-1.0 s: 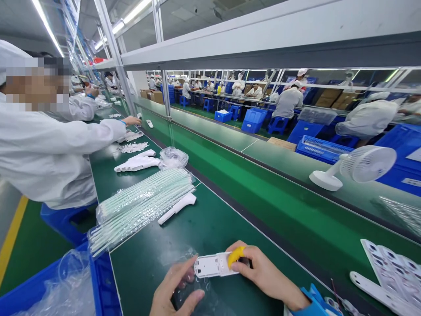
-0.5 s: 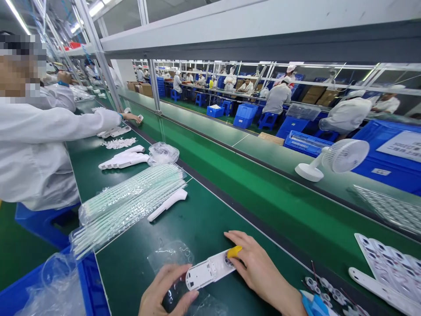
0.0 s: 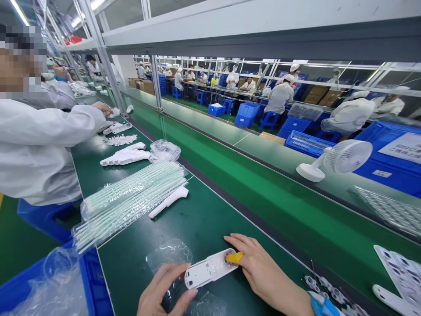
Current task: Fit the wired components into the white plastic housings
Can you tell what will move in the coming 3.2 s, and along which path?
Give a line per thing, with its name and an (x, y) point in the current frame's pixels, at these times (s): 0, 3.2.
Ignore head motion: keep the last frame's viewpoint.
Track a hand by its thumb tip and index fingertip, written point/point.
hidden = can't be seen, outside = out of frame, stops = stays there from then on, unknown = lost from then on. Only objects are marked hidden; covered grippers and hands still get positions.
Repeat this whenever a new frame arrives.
white plastic housing: (210, 269) outside
white plastic housing: (169, 201) (202, 217)
clear plastic sheet of round stickers: (179, 276) (165, 255)
left hand: (192, 286)/(190, 266) (168, 251)/(174, 241)
right hand: (244, 258)/(226, 260) (218, 223)/(216, 232)

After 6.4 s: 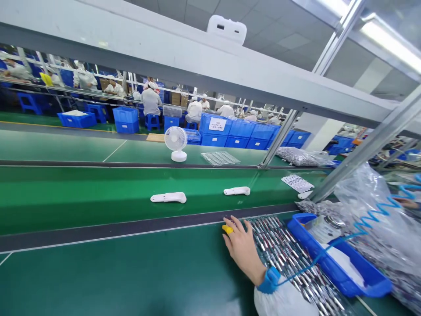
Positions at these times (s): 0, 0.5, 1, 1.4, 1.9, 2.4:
right hand: (225, 232)/(222, 232) (247, 248)/(248, 232) outside outside outside outside

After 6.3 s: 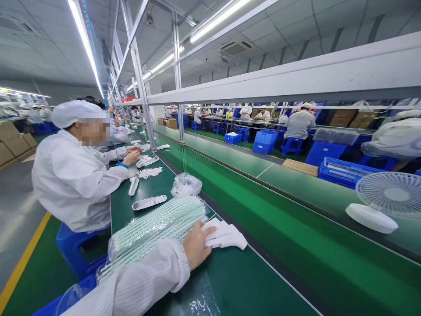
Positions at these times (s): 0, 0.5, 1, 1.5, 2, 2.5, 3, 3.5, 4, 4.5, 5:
white plastic housing: (149, 203) (152, 204) (258, 297) outside outside outside outside outside outside (346, 297) hidden
clear plastic sheet of round stickers: (201, 300) (201, 300) (201, 300) (201, 300) (201, 300) (201, 300) (201, 300) (201, 300) outside outside outside
left hand: (214, 248)/(215, 230) (152, 195)/(149, 194) (256, 304)/(252, 274) outside outside outside outside outside outside outside outside

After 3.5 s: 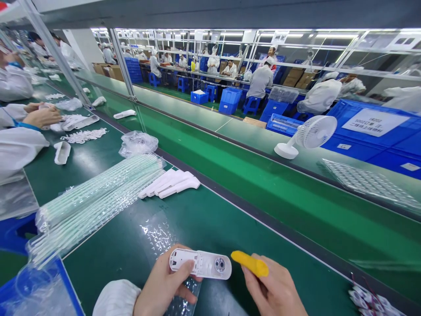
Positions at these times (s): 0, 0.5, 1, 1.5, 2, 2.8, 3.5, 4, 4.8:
white plastic housing: (201, 264) (231, 214) (250, 193) (375, 251) stops
white plastic housing: hidden hidden hidden hidden hidden (178, 187) (200, 228) (205, 245) (203, 252)
clear plastic sheet of round stickers: (166, 253) (170, 272) (179, 264) (169, 268) (166, 266) (182, 246) stops
left hand: (201, 254)/(196, 258) (161, 267)/(148, 293) (174, 264)/(169, 279) (176, 267)/(178, 269) (180, 267)/(178, 269) (158, 241)/(153, 255) (177, 234)/(184, 234) (180, 261)/(190, 255) (178, 269)/(191, 258)
right hand: (241, 266)/(242, 278) (247, 225)/(246, 214) (245, 206)/(246, 198) (191, 255)/(192, 255) (193, 259)/(187, 269) (195, 193)/(190, 194) (224, 221)/(229, 234) (232, 243)/(231, 255) (239, 248)/(237, 263)

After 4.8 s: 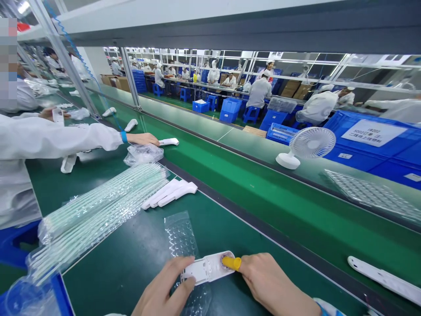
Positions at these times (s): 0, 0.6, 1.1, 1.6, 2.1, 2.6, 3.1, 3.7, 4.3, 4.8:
white plastic housing: (208, 269) (210, 271) (208, 272) (207, 272) (203, 277) (208, 274) (231, 277) (256, 198) (375, 256) (375, 256)
clear plastic sheet of round stickers: (186, 262) (186, 262) (186, 262) (186, 262) (186, 262) (186, 262) (186, 262) (186, 262) (190, 267) (185, 272)
left hand: (183, 287)/(196, 276) (187, 298)/(197, 284) (184, 295)/(193, 286) (184, 290)/(195, 280) (191, 311)/(196, 288) (184, 294)/(197, 281) (187, 290)/(200, 282) (165, 221)/(164, 214) (183, 246)/(176, 252) (191, 244)/(186, 245)
right hand: (246, 264)/(244, 281) (235, 262)/(235, 275) (237, 263)/(236, 276) (229, 265)/(229, 273) (226, 264)/(226, 269) (232, 275)/(227, 254) (235, 273)/(230, 255) (266, 207)/(267, 202) (207, 249)/(204, 252) (201, 247)/(196, 247)

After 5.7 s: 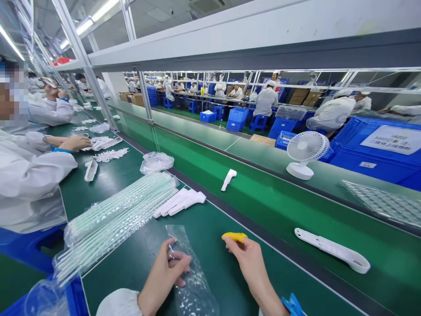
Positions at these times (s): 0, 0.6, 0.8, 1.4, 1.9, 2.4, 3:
white plastic housing: (187, 203) (195, 206) (212, 235) (223, 265) stops
clear plastic sheet of round stickers: (190, 274) (199, 272) stops
left hand: (186, 250)/(176, 239) (181, 217)/(184, 215) (192, 241)/(198, 242) (200, 274)/(209, 272) (200, 276)/(207, 277) (198, 278)/(208, 281) (203, 281)/(208, 277)
right hand: (223, 236)/(220, 242) (238, 243)/(236, 248) (242, 242)/(246, 258) (251, 266)/(252, 281) (254, 262)/(249, 275) (249, 271)/(239, 254) (247, 270)/(238, 255)

